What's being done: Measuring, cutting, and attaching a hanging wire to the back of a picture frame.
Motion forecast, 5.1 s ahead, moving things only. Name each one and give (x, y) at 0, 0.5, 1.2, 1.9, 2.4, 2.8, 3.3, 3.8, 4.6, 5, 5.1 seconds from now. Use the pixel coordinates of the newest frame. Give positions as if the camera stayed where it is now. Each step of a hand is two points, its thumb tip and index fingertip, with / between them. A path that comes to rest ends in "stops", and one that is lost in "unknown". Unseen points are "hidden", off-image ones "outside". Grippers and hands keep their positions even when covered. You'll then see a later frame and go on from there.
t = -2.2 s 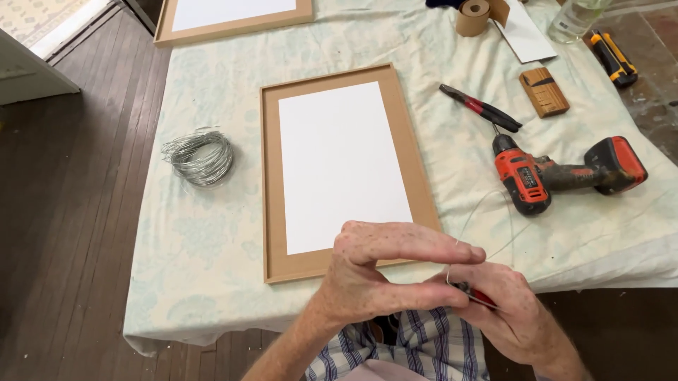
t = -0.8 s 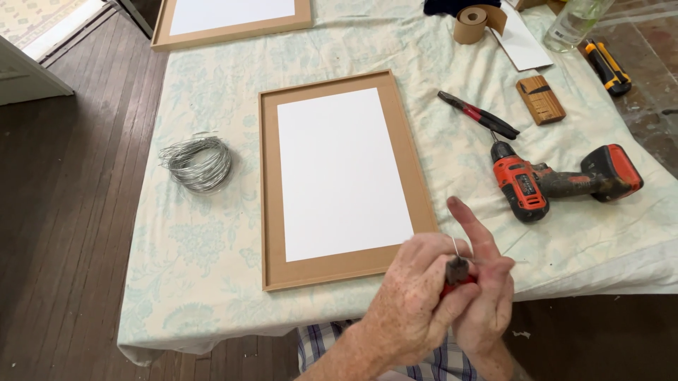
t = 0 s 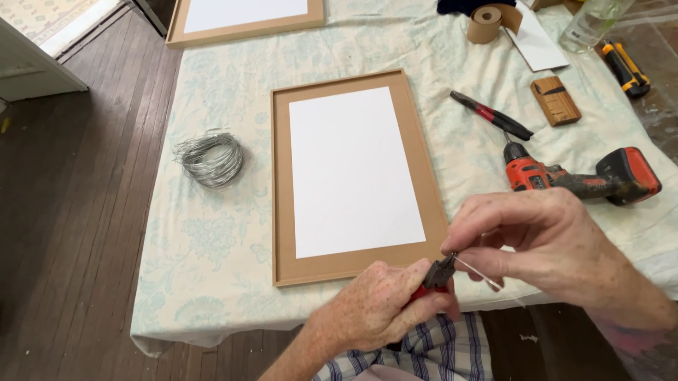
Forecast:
small red-handled pliers: (432, 282) (419, 279) (413, 266) (398, 254) (369, 252) (376, 248) (382, 254) (407, 279) (398, 240) (413, 227) (416, 229)
length of thin silver wire: (479, 274) (447, 250) (453, 262) (442, 244) (477, 210) (454, 219) (439, 227) (435, 247) (419, 204) (449, 215) (518, 271)
left hand: (444, 302)/(447, 298) (436, 296)/(457, 293) (431, 273)/(432, 282) (417, 257)/(400, 267) (386, 252)/(380, 260) (393, 249)/(386, 260) (400, 253)/(391, 260) (427, 287)/(424, 292) (409, 239)/(398, 254) (419, 226)/(414, 248) (423, 226)/(415, 245)
right hand: (458, 262)/(448, 255) (451, 263)/(439, 245) (446, 249)/(440, 241) (440, 233)/(434, 232) (529, 211)/(518, 210) (479, 241)/(481, 211) (450, 239)/(438, 222) (419, 208)/(411, 204) (430, 217)/(426, 200) (452, 216)/(451, 218) (451, 220)/(453, 233)

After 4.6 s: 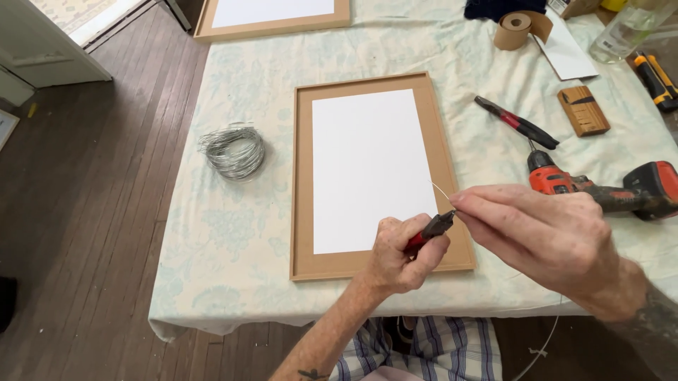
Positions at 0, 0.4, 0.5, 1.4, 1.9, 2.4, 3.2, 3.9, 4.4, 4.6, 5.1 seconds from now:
small red-handled pliers: (424, 236) (437, 224) (440, 227) (438, 248) (440, 256) (440, 258) (442, 257) (441, 259) (440, 264) stops
length of thin silver wire: (449, 200) (475, 214) (545, 274) (473, 236) (557, 342) (475, 247) (577, 339) (564, 334) (561, 341) (558, 336) (556, 339)
left hand: (435, 235)/(423, 250) (443, 224)/(437, 245) (447, 224)/(438, 243) (444, 247)/(441, 263) (446, 252)/(446, 272) (444, 255)/(442, 271) (446, 253)/(447, 276) (444, 257)/(445, 278) (446, 260)/(440, 278) (446, 264)/(438, 279) (446, 261)/(446, 283)
right hand: (462, 213)/(460, 195) (480, 215)/(478, 217) (477, 219)/(478, 232) (470, 232)/(468, 247) (476, 244)/(478, 227) (482, 246)/(481, 238) (483, 251)/(483, 235) (484, 255)/(492, 240) (479, 260)/(477, 266) (482, 264)/(479, 283) (480, 263)/(484, 244)

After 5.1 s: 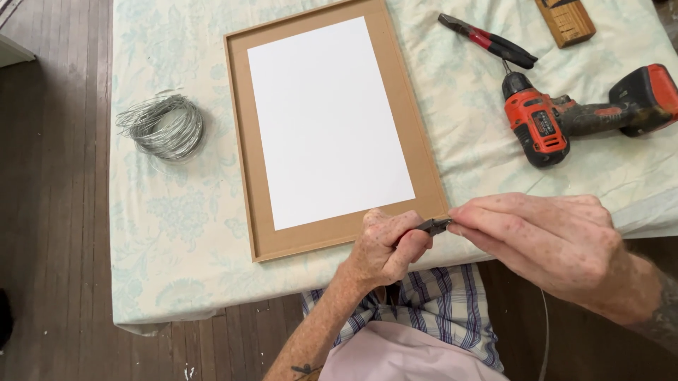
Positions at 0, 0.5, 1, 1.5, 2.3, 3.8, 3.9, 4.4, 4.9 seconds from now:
length of thin silver wire: (546, 307) (556, 303) (552, 290) (561, 312) (515, 234) (474, 215) (466, 214) (566, 316) (561, 277)
left hand: (419, 227)/(422, 249) (416, 228)/(420, 250) (420, 223)/(411, 239) (413, 222)/(417, 245) (420, 227)/(417, 248) (416, 226)/(418, 248) (416, 223)/(419, 248) (420, 225)/(422, 247) (416, 234)/(432, 244)
right hand: (454, 232)/(457, 209) (458, 235)/(460, 209) (457, 224)/(449, 236) (448, 227)/(454, 204) (461, 225)/(474, 197) (463, 227)/(468, 208) (463, 222)/(475, 203) (468, 216)/(463, 204) (474, 219)/(444, 221)

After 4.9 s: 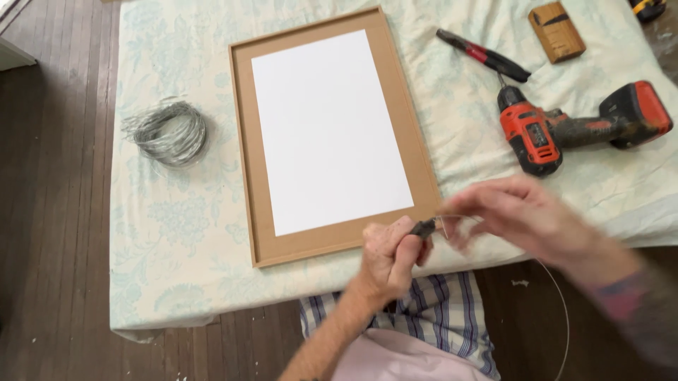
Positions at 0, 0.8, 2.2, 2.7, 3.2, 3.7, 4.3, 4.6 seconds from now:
small red-handled pliers: (413, 234) (444, 254) (420, 225) (424, 230) (429, 240) (437, 244) (441, 242) (475, 223)
length of thin silver wire: (554, 282) (452, 213) (400, 169) (408, 129) (397, 168) (390, 161) (397, 155) (368, 127)
left hand: (415, 238)/(429, 249) (402, 247)/(399, 253) (405, 217)/(406, 223) (407, 223)/(398, 201) (404, 229)/(400, 206) (405, 236)/(397, 217) (406, 227)/(412, 219) (392, 208)/(403, 206)
right hand: (471, 224)/(442, 226) (432, 275)/(421, 280) (418, 240)/(421, 218) (418, 244)/(417, 226) (417, 260)/(432, 263) (412, 257)/(414, 251) (408, 240)/(425, 264) (440, 233)/(435, 243)

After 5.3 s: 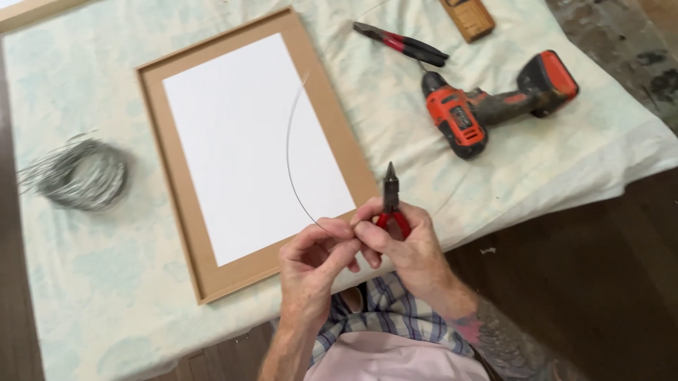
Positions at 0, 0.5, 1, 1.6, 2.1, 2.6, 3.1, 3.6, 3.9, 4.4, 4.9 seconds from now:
small red-handled pliers: (392, 212) (432, 232) (453, 224) (531, 155) (524, 151) stops
large black-and-red pliers: (399, 43) (399, 43) (399, 43) (399, 43) (399, 43) (390, 23) (354, 147) (392, 157) (399, 175) (384, 205) (315, 212)
length of thin silver wire: (288, 153) (454, 190) (462, 178) (333, 164) (304, 168) (331, 113) (348, 119) (417, 117) (419, 140) (415, 226) (478, 296)
left hand: (358, 244)/(352, 232) (391, 245)/(387, 239) (404, 243)/(403, 235) (372, 230)/(374, 220) (329, 232)/(336, 216) (304, 224)/(316, 202) (310, 210)/(318, 192) (322, 224)/(318, 213) (314, 224)/(299, 222) (265, 296)/(256, 286) outside
right hand: (356, 228)/(354, 228) (398, 236)/(398, 236) (431, 230)/(425, 228) (500, 165)/(508, 165) (509, 156)/(525, 129) (388, 28)/(398, 30) (325, 173)/(328, 158) (340, 168)/(360, 163) (354, 163)/(381, 163) (364, 194)/(347, 183) (292, 204)/(285, 180)

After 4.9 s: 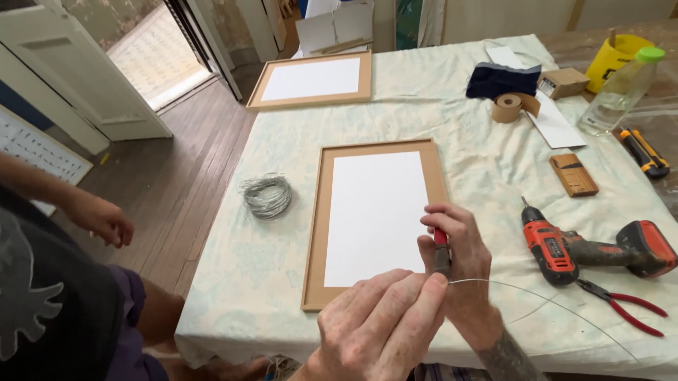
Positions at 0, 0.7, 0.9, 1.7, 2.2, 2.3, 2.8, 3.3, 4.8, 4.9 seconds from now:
large black-and-red pliers: (441, 241) (441, 240) (434, 238) (433, 253) (441, 251) (448, 247) (454, 239) (453, 250) (531, 160) (526, 168)
length of thin silver wire: (535, 293) (514, 291) (496, 288) (495, 294) (504, 289) (515, 298) (523, 301) (523, 305) (410, 233) (435, 235)
left hand: (439, 292)/(439, 282) (414, 291)/(426, 276) (411, 286)/(422, 273) (423, 290)/(428, 283) (426, 290)/(428, 278) (438, 286)/(430, 275) (443, 290)/(436, 298) (440, 298)/(428, 306) (360, 252)/(355, 250) (383, 253)/(377, 257)
right hand: (426, 235)/(425, 222) (421, 226)/(420, 217) (416, 230)/(414, 217) (394, 233)/(408, 237) (411, 224)/(420, 239) (421, 215)/(428, 235) (421, 212)/(437, 219) (423, 214)/(441, 238) (512, 162)/(541, 164) (508, 172)/(536, 169)

